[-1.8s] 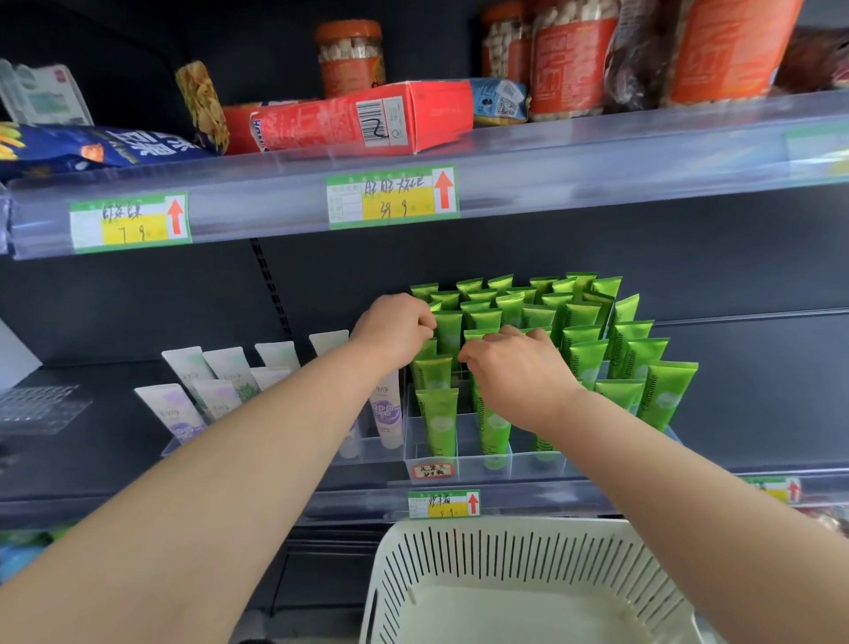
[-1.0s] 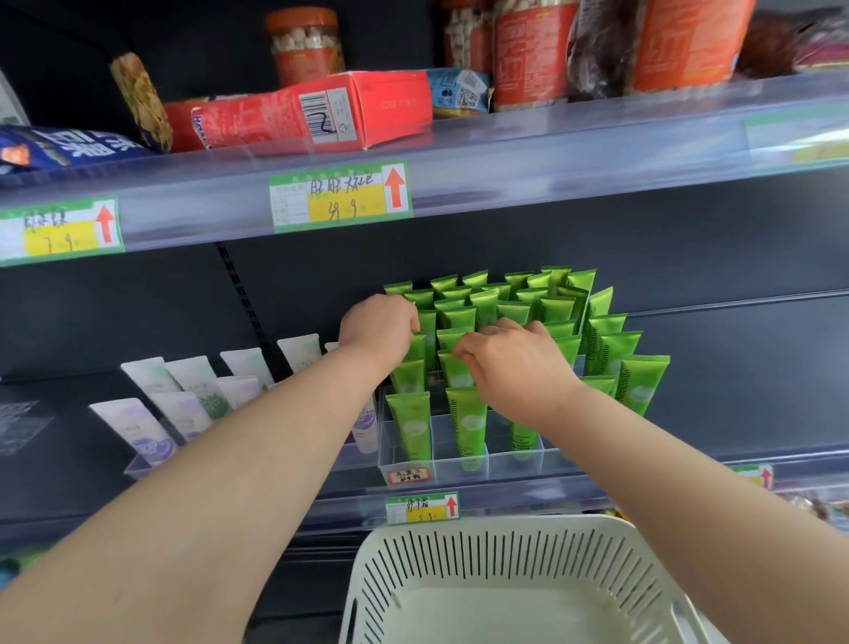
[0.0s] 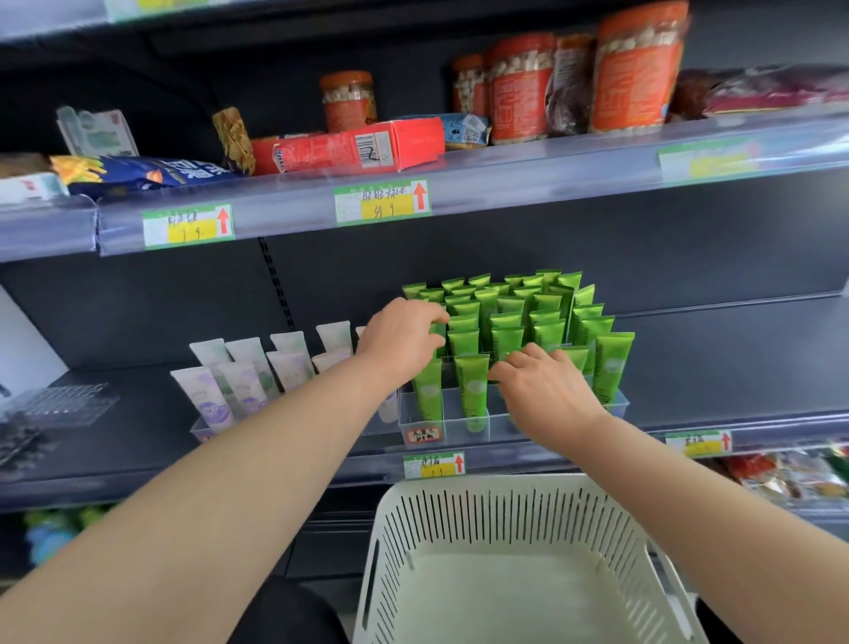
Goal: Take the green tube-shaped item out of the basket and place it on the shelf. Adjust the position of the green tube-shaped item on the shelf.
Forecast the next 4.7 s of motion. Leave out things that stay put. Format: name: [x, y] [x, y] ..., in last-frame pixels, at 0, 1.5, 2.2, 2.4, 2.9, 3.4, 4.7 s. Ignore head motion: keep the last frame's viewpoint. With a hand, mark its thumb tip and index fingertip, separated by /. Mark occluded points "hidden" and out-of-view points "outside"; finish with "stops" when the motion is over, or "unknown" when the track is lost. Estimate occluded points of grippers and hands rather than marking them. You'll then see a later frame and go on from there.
clear divided tray of green tubes: [511, 402] [511, 402] [513, 409] [515, 409] [536, 406] [590, 399] [702, 380]
left hand: [441, 334]/[447, 313] [443, 457]/[432, 411] [444, 473]/[433, 416] [446, 471]/[436, 415] [471, 469]/[458, 415] [538, 467]/[525, 407] [633, 446]/[646, 388]
right hand: [509, 385]/[492, 373] [529, 450]/[530, 401] [530, 461]/[537, 413] [531, 459]/[538, 412] [549, 455]/[563, 412] [606, 444]/[620, 402] [718, 417]/[746, 385]

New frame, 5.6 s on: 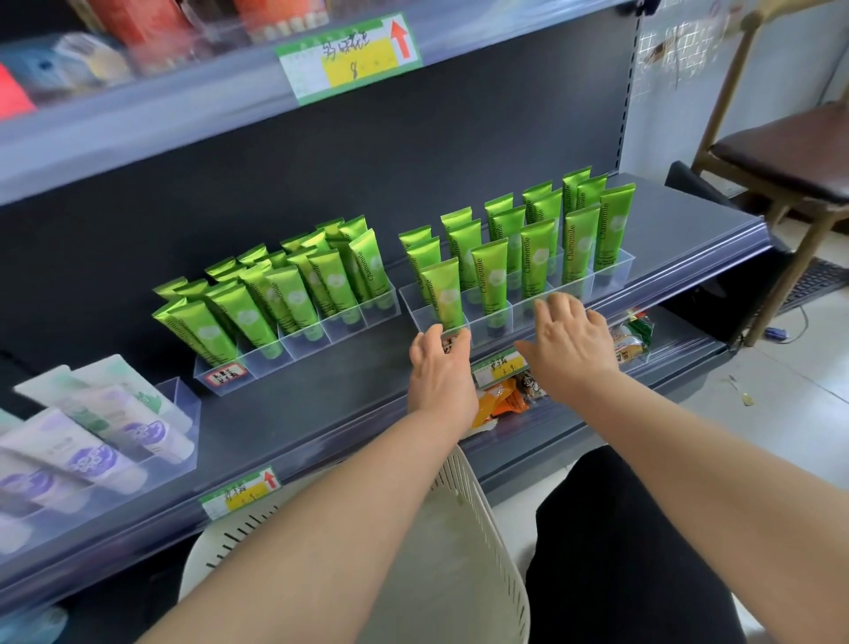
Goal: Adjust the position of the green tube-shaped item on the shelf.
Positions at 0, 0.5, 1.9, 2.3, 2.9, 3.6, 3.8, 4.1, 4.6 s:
clear divided tray packed with green tubes: [295, 332] [295, 332] [298, 339] [299, 357] [308, 385] [308, 395] stops
left hand: [450, 381]/[463, 326] [364, 384]/[346, 337] [275, 388]/[243, 351] [275, 414]/[238, 372] [274, 451]/[236, 403] [265, 471]/[241, 425] [264, 457]/[240, 439] [288, 359]/[284, 386] [314, 270]/[325, 270]
right hand: [515, 335]/[538, 302] [388, 378]/[401, 343] [315, 362]/[334, 320] [315, 389]/[335, 340] [315, 422]/[338, 373] [325, 435]/[343, 381] [327, 426]/[343, 379] [352, 370]/[353, 336] [399, 294]/[368, 267]

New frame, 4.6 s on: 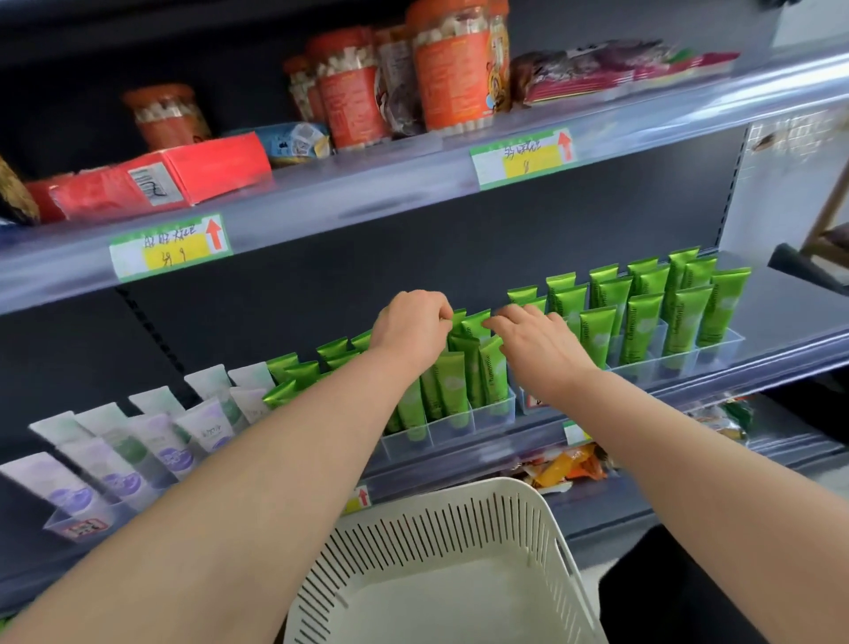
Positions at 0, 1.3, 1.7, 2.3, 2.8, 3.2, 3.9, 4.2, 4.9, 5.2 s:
left hand: [442, 314]/[449, 315] [471, 313]/[473, 321] [449, 307]/[453, 303] [466, 302]/[474, 302] [443, 305]/[445, 300] [426, 329]/[427, 329] [435, 338]/[435, 339] [441, 330]/[433, 336] [414, 322]/[419, 314] [411, 326]/[418, 320]
right hand: [511, 343]/[485, 316] [522, 313]/[502, 301] [508, 301]/[487, 291] [522, 310]/[489, 292] [472, 308]/[454, 298] [445, 347]/[450, 347] [471, 337]/[453, 332] [478, 326]/[456, 322] [441, 312]/[424, 314] [439, 312]/[432, 312]

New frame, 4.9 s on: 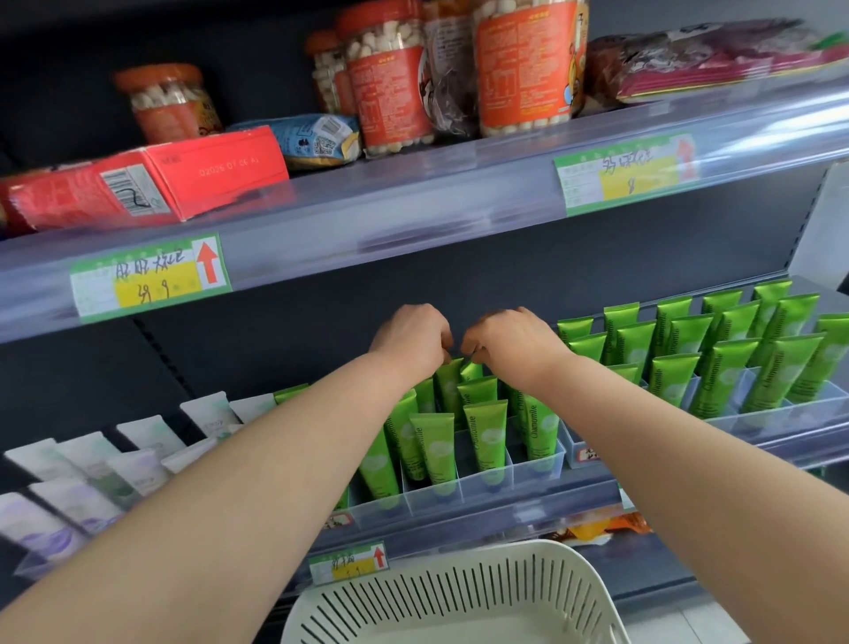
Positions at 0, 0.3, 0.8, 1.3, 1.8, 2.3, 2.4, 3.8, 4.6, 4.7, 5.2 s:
left hand: [447, 355]/[453, 345] [442, 358]/[451, 351] [455, 338]/[462, 338] [447, 342]/[454, 336] [407, 374]/[411, 373] [396, 401]/[397, 398] [397, 400]/[400, 397] [403, 354]/[411, 359] [424, 369]/[426, 370] [425, 373]/[427, 372] [365, 387]/[370, 380]
right hand: [480, 345]/[458, 346] [478, 345]/[468, 344] [496, 345]/[475, 349] [498, 346]/[467, 341] [429, 408]/[433, 413] [428, 411]/[431, 413] [434, 402]/[427, 400] [467, 370]/[437, 353] [467, 376]/[438, 358] [466, 375]/[437, 357] [394, 410]/[376, 403]

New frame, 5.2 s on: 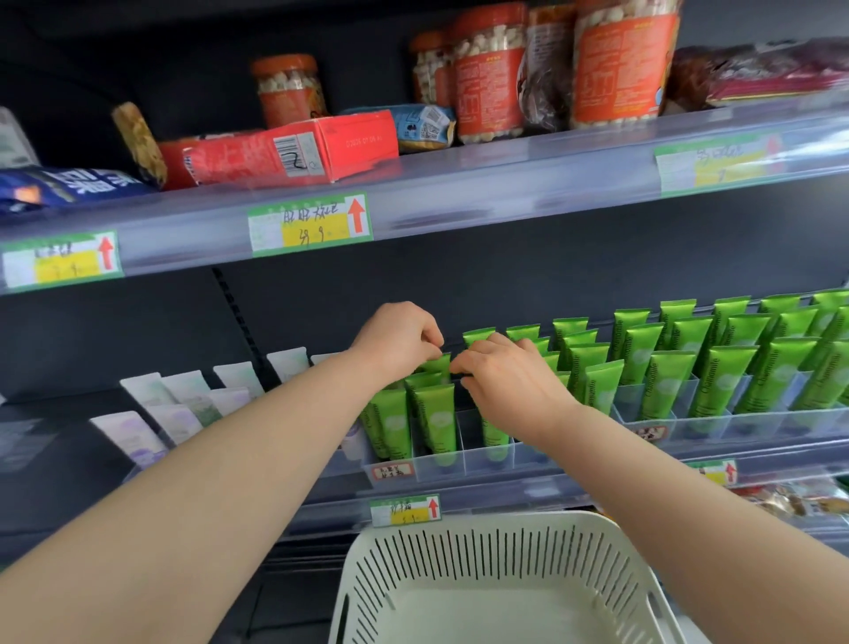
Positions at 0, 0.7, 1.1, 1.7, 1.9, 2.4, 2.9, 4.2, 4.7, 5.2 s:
left hand: [437, 351]/[441, 345] [425, 372]/[430, 366] [440, 365]/[444, 363] [409, 341]/[423, 341] [416, 338]/[427, 341] [419, 333]/[426, 331] [376, 363]/[381, 358] [378, 357]/[377, 362] [365, 345]/[381, 347] [382, 334]/[390, 337]
right hand: [467, 370]/[449, 364] [453, 386]/[442, 383] [464, 386]/[455, 355] [471, 350]/[463, 349] [477, 348]/[466, 348] [463, 349]/[453, 350] [385, 388]/[385, 381] [418, 370]/[397, 357] [429, 362]/[408, 350] [432, 361]/[409, 351]

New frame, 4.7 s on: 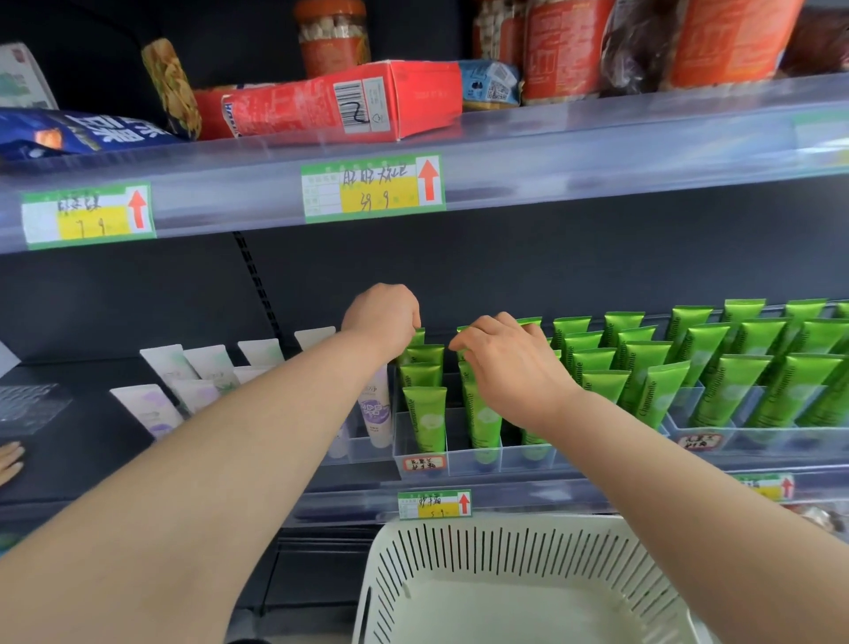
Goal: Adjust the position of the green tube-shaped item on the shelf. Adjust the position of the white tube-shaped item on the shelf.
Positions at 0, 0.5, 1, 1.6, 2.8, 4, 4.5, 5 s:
left hand: [400, 328]/[417, 332] [420, 318]/[429, 321] [427, 348]/[429, 347] [422, 342]/[429, 333] [309, 388]/[327, 373] [226, 492]/[256, 442] [222, 502]/[248, 453] [153, 512]/[126, 476]
right hand: [475, 351]/[451, 336] [478, 351]/[452, 338] [468, 359]/[440, 343] [501, 412]/[467, 392] [404, 463]/[367, 422] [352, 493]/[335, 449] [349, 510]/[332, 467] [336, 511]/[315, 464]

